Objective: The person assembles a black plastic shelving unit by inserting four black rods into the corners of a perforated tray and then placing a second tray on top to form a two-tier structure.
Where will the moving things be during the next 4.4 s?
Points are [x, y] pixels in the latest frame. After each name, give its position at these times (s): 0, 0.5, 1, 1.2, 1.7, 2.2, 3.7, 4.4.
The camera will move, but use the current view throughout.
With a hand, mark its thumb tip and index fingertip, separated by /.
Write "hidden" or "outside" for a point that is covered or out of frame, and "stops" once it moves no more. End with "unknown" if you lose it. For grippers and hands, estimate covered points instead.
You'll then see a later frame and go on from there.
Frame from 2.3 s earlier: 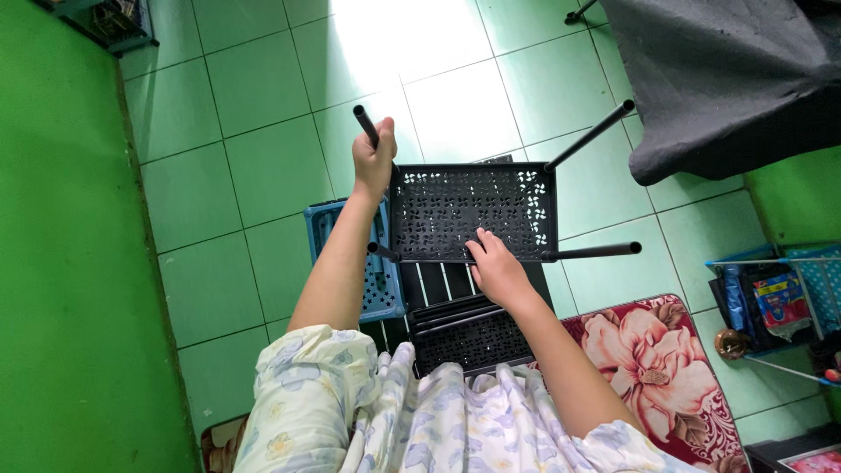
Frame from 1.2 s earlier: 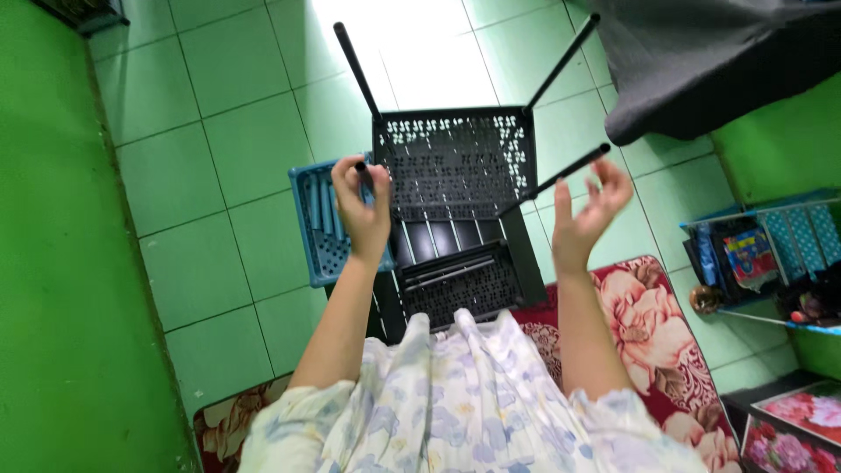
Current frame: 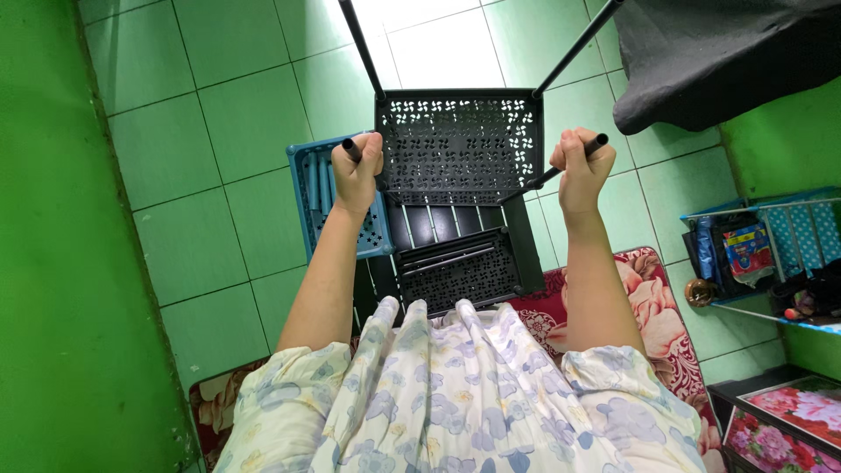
black shelf unit with upright rods: [459, 143] [461, 141] [461, 136] [460, 136] [455, 137] [455, 137] [462, 136] [483, 126]
black perforated tray: [459, 272] [459, 272] [459, 272] [459, 272] [459, 272] [459, 272] [459, 272] [486, 262]
bunch of loose black rods: [448, 256] [448, 256] [448, 256] [448, 256] [448, 256] [448, 256] [448, 256] [470, 244]
left hand: [376, 135]/[369, 167] [366, 151]/[372, 151] [374, 41]/[338, 11] [362, 16]/[364, 52] [365, 19]/[364, 57] [371, 22]/[368, 60] [392, 197]/[380, 164] [391, 291]/[385, 269]
right hand: [567, 131]/[573, 162] [577, 131]/[576, 142] [561, 70]/[584, 44] [535, 64]/[545, 57] [535, 76]/[535, 75] [536, 75]/[534, 76] [537, 208]/[535, 185] [506, 277]/[503, 284]

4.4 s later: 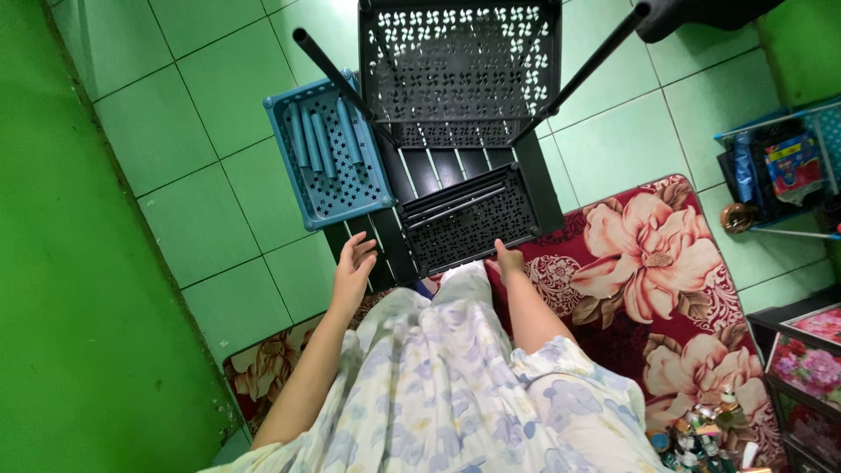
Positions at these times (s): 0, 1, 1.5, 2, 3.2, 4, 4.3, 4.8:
black perforated tray: [470, 219] [507, 222] [488, 209] [521, 207] [400, 240] [306, 286] [310, 284] [399, 242]
black perforated tray: hidden [419, 250] [419, 250] [419, 250] [419, 250] [459, 217] [483, 216] [526, 213]
bunch of loose black rods: [456, 202] [495, 202] [433, 203] [420, 227] hidden [425, 221] [451, 216] [465, 216]
left hand: [372, 257]/[363, 235] [365, 269]/[364, 249] [360, 269]/[360, 251] [362, 269]/[364, 254] [364, 286]/[355, 263] [264, 343]/[253, 325] [266, 331]/[256, 310] [363, 271]/[359, 250]
right hand: [496, 233]/[494, 241] [515, 260]/[531, 254] [511, 249]/[526, 239] [539, 246]/[547, 239] [457, 255]/[447, 253] [473, 244]/[484, 238] [498, 247]/[509, 238] [538, 261]/[553, 254]

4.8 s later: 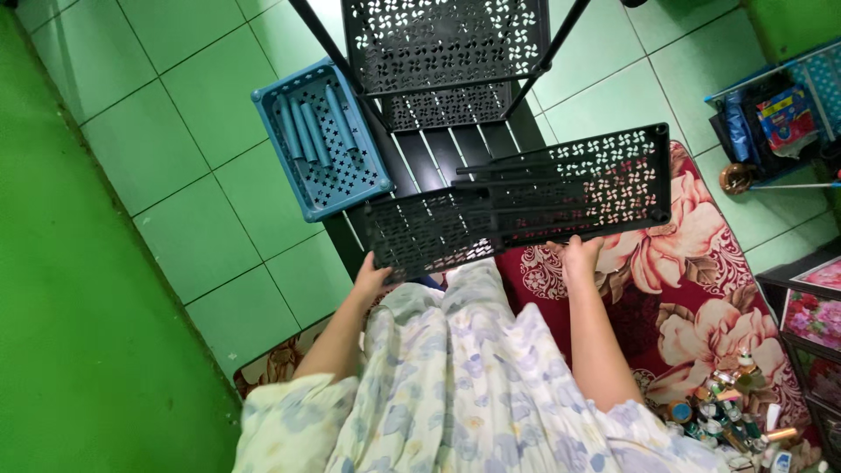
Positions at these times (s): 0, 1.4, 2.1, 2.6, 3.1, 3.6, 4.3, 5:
black perforated tray: [431, 234] [477, 201] stops
black perforated tray: [578, 184] [603, 157] [600, 226] [505, 327] hidden outside outside outside
bunch of loose black rods: [520, 194] [476, 213] stops
left hand: [390, 269]/[382, 247] [419, 259]/[417, 250] [435, 233]/[435, 219] [399, 242]/[398, 206] [329, 27]/outside outside [333, 9]/outside outside
right hand: [572, 235]/[587, 225] [570, 204]/[564, 207] [548, 248]/[550, 239] [573, 257]/[637, 239] [755, 108]/[790, 102] outside outside outside

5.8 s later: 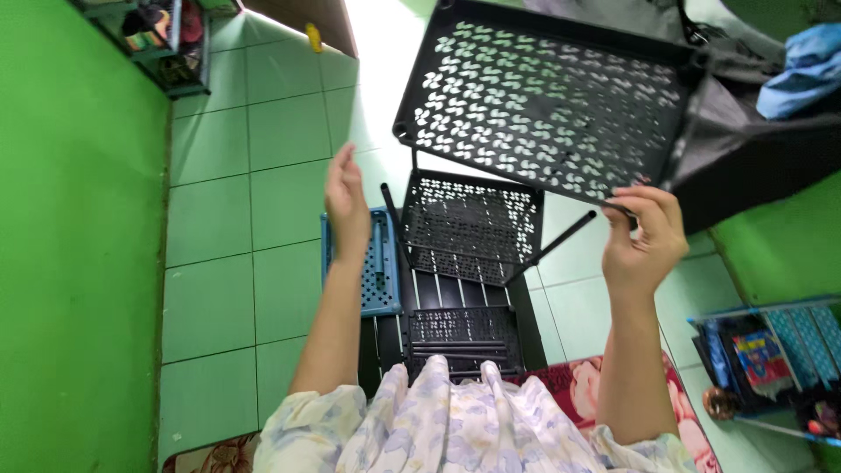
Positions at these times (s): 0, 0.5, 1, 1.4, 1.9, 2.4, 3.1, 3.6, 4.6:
black perforated tray: [549, 105] [519, 103] [494, 143] stops
left hand: [354, 163]/[351, 144] [391, 198]/[384, 181] [393, 197]/[384, 186] [391, 197]/[384, 184] [390, 198]/[383, 185] [389, 198]/[384, 187] [405, 191]/[400, 178] stops
right hand: [604, 200]/[612, 205] [581, 195]/[590, 202] [574, 205]/[578, 206] [571, 204]/[574, 205] [573, 208]/[574, 206] [570, 212]/[571, 207] [561, 221]/[598, 185] [574, 221]/[613, 190] [574, 220]/[598, 196]

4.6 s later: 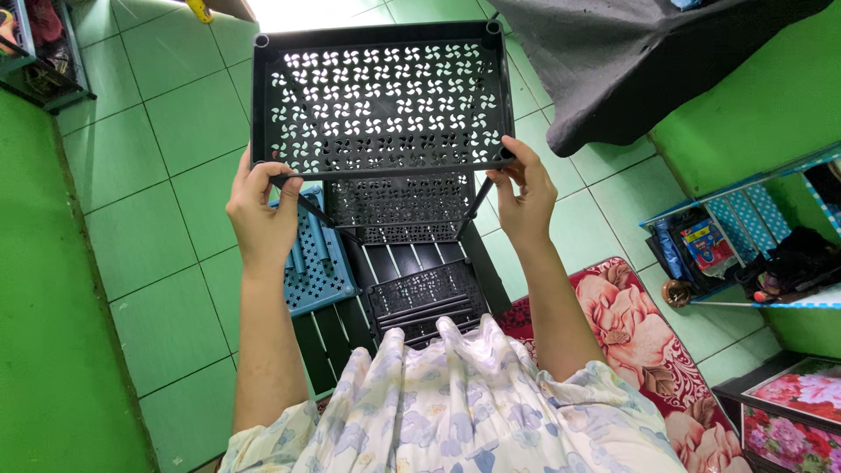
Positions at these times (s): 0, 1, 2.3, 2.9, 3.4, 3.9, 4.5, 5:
black perforated tray: [380, 101] [382, 109] [383, 113] [382, 116] [384, 133] [409, 121] [415, 108] [412, 109]
left hand: [298, 176]/[287, 173] [430, 188]/[411, 169] [411, 170]/[408, 169] [412, 175]/[408, 170] [418, 208]/[402, 185] [264, 117]/[272, 117] [291, 68]/[313, 60] [292, 64]/[314, 61]
right hand: [491, 169]/[507, 139] [488, 82]/[502, 49] [505, 50]/[491, 40] [491, 41]/[483, 47] [490, 48]/[487, 45] [344, 92]/[343, 71] [264, 138]/[282, 93] [268, 135]/[280, 89]

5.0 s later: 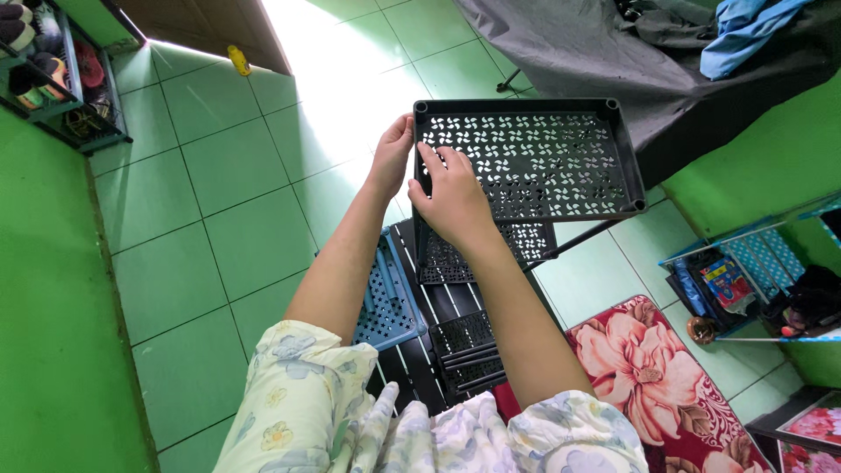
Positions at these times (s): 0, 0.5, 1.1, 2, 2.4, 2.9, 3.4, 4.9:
black perforated tray: [526, 162] [528, 164] [526, 164] [508, 157] [509, 155] [501, 157] stops
left hand: [410, 119]/[427, 116] [419, 131]/[424, 118] [397, 138]/[400, 126] [420, 213]/[403, 187] [421, 214]/[405, 188] [378, 220]/[387, 215] [388, 204]/[404, 215] [390, 202]/[403, 214]
right hand: [411, 184]/[424, 144] [417, 187]/[422, 139] [413, 186]/[423, 142] [440, 137]/[404, 100] [441, 140]/[403, 100] [651, 159]/[637, 153] [616, 200]/[590, 212] [636, 198]/[603, 206]

